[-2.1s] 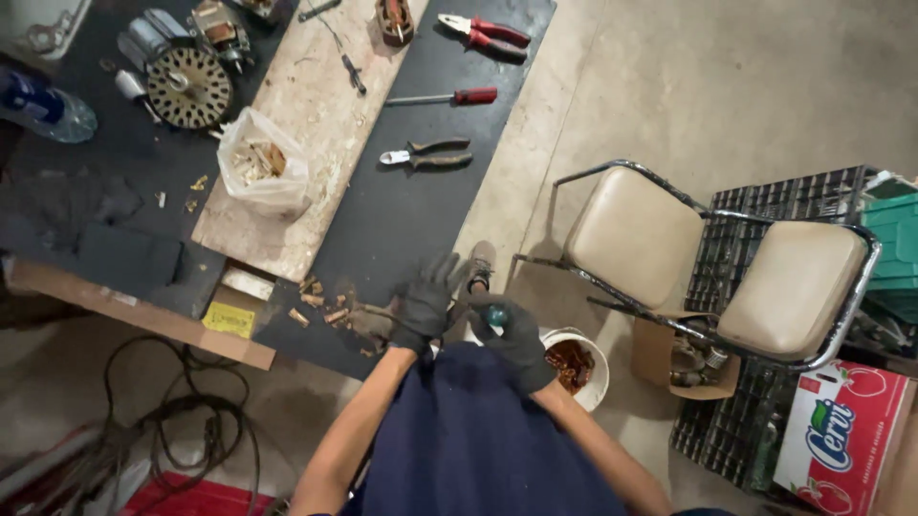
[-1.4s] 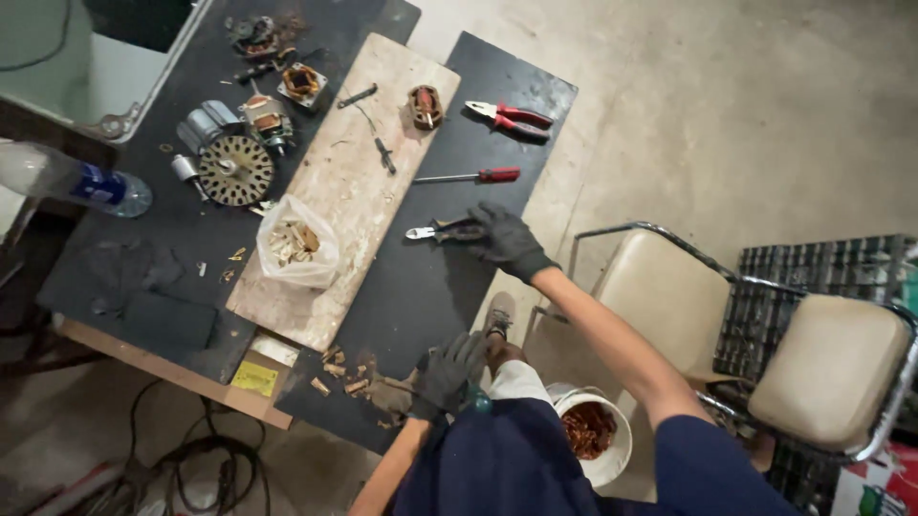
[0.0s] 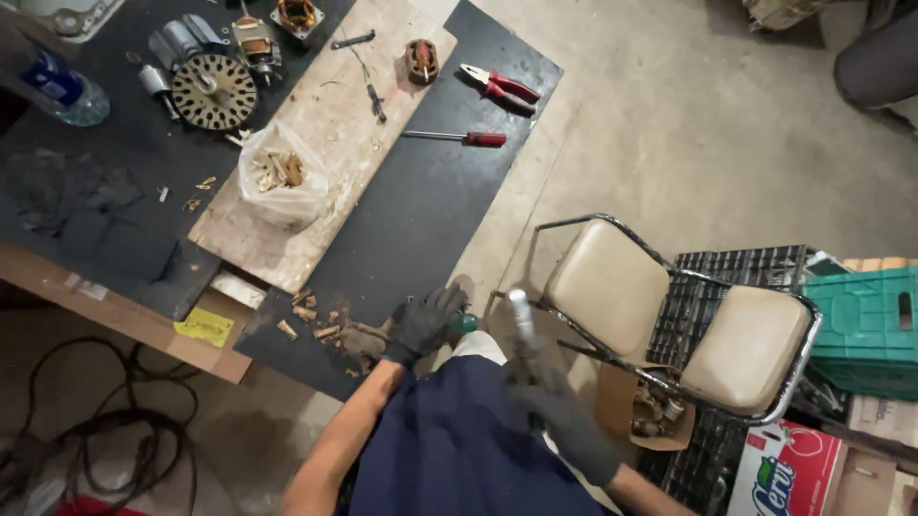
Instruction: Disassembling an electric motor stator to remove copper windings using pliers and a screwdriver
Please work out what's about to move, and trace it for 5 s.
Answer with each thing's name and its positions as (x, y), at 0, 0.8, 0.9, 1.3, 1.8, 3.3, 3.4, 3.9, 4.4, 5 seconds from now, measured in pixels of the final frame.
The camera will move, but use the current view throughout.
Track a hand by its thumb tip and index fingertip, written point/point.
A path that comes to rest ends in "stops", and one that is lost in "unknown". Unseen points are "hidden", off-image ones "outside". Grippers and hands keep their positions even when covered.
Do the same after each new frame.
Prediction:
green-handled screwdriver: (466, 321) (421, 315) (404, 321) (409, 323) (490, 320) (499, 358) (498, 355) (477, 369) (493, 352) (487, 340)
dark-handled diagonal cutters: (528, 337) (487, 246) (436, 230) (421, 230) stops
red-handled combination pliers: (499, 86) (499, 86) (499, 86) (499, 86) (499, 86) (499, 86) (499, 86) (498, 91) (571, 142) (570, 379)
left hand: (448, 322)/(466, 296) (454, 324)/(458, 297) (448, 325)/(458, 300) (445, 331)/(453, 304) (448, 348)/(455, 308) (449, 350)/(458, 334) (450, 349)/(457, 336) (464, 341)/(467, 313) (458, 333)/(471, 306) (460, 327)/(472, 307)
right hand: (513, 395)/(506, 378) (481, 293)/(497, 260) (439, 263)/(455, 223) (422, 264)/(438, 225) (472, 327)/(485, 302) (489, 369)/(497, 354) (493, 364)/(494, 347) (504, 109)/(514, 77) (554, 169)/(558, 168) (551, 402)/(567, 378)

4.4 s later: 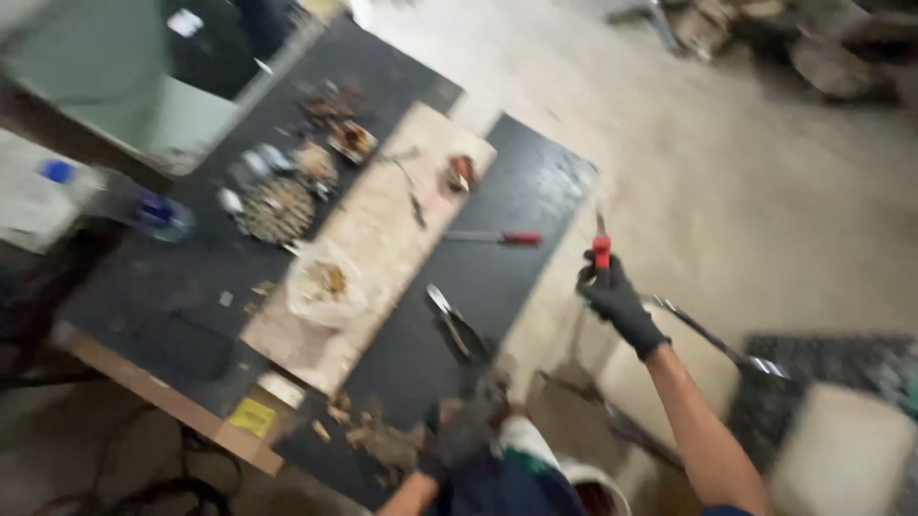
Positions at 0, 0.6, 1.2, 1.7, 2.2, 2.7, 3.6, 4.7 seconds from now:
red-handled combination pliers: (601, 251) outside (574, 477) (635, 501) (646, 492) (543, 443) (562, 472) (574, 478)
left hand: (487, 433)/(500, 406) (488, 428)/(501, 408) (489, 434)/(504, 412) (492, 432)/(499, 413) (493, 432)/(494, 421) (506, 460)/(509, 421) (491, 439)/(496, 418) (494, 435)/(498, 418)
right hand: (582, 280)/(588, 278) outside outside/(576, 488) outside/(614, 514) (597, 508)/(619, 492) (527, 470)/(552, 445) (546, 511)/(579, 477) outside/(579, 510)

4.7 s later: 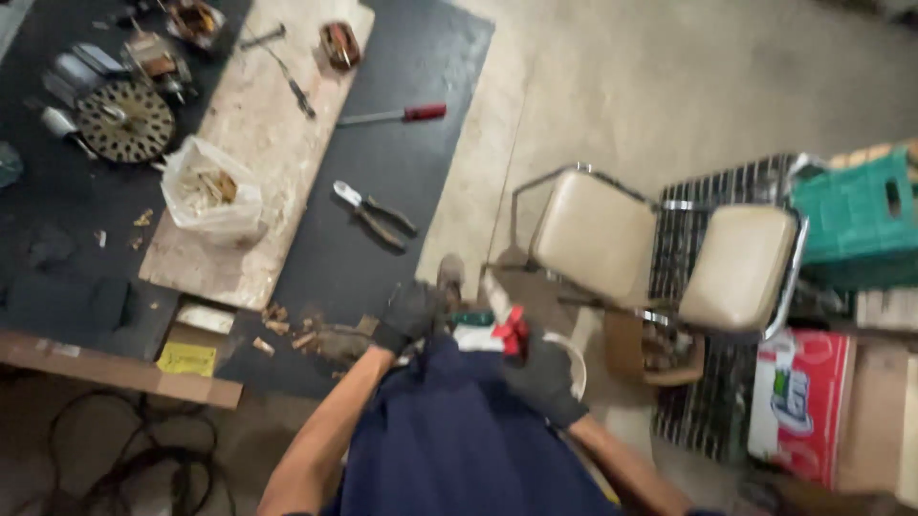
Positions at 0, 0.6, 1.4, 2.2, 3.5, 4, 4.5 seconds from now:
small square stator with copper windings: hidden hidden (386, 292) (398, 310) hidden hidden hidden
green-handled screwdriver: (468, 318) (458, 333) (295, 273) (320, 302) hidden (425, 327) (345, 272)
red-handled combination pliers: (506, 321) (496, 346) (550, 319) (525, 322) (452, 340) (479, 349) (509, 320)
left hand: (436, 316)/(436, 300) (436, 311)/(431, 310) (426, 285)/(436, 289) (377, 285)/(377, 292) (423, 317)/(420, 297) (428, 307)/(418, 303) (394, 293)/(399, 292)
right hand: (505, 364)/(513, 343) (489, 369)/(504, 342) (532, 353)/(558, 325) (505, 363)/(530, 334) (463, 374)/(477, 339) (477, 370)/(498, 348) (512, 341)/(526, 326)

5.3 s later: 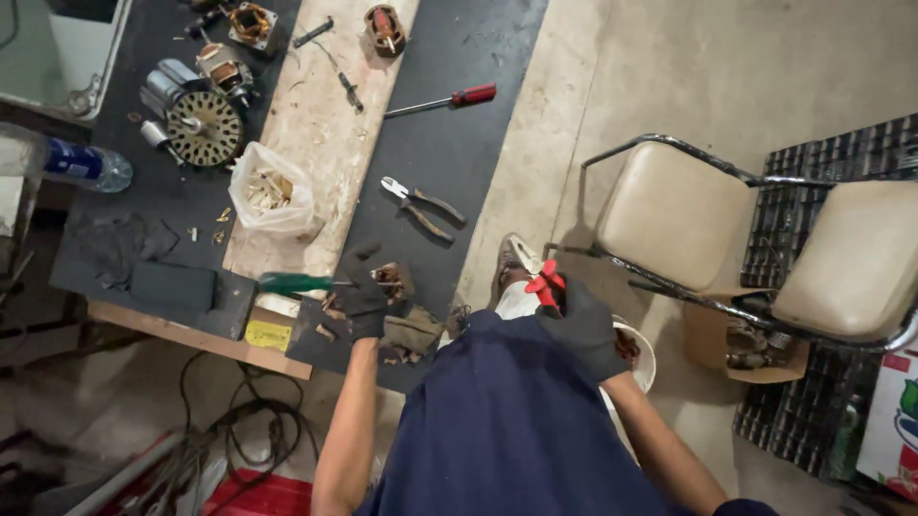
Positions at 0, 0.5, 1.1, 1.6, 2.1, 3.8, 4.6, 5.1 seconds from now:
green-handled screwdriver: (318, 284) (295, 271) (316, 255) (320, 265) stops
red-handled combination pliers: (539, 278) (473, 262) (431, 251) (435, 258) stops
small bundle of copper wire: hidden hidden hidden hidden hidden (488, 205) (695, 313) outside
left hand: (334, 252)/(370, 249) (339, 275)/(335, 279) (345, 279)/(334, 283) (397, 340)/(388, 327) (502, 320)/(498, 317) (485, 211)/(483, 209) (666, 345)/(670, 335) outside/(798, 502)
right hand: (537, 311)/(556, 276) (479, 297)/(484, 264) (440, 280)/(432, 246) (596, 360)/(596, 354) (584, 367)/(574, 373) unknown

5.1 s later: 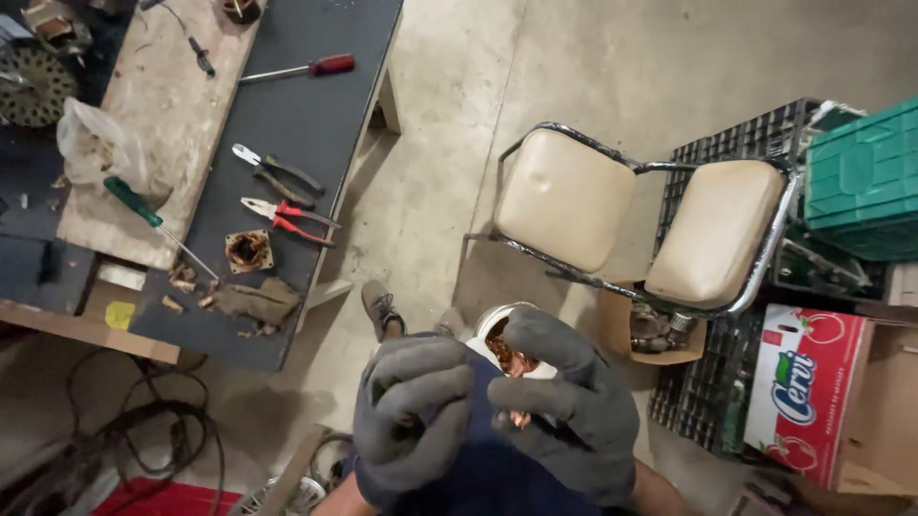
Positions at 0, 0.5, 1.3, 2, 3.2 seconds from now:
small bundle of copper wire: (518, 398) (472, 303) (322, 366) (211, 315) (285, 86)
left hand: (459, 394)/(461, 372) (286, 374)/(286, 354) (190, 295)/(197, 273) (88, 290)/(97, 269) (230, 285)/(211, 289)
right hand: (510, 415)/(501, 389) (509, 286)/(473, 276) (348, 367)/(343, 283) (240, 307)/(277, 239) (321, 158)/(329, 162)

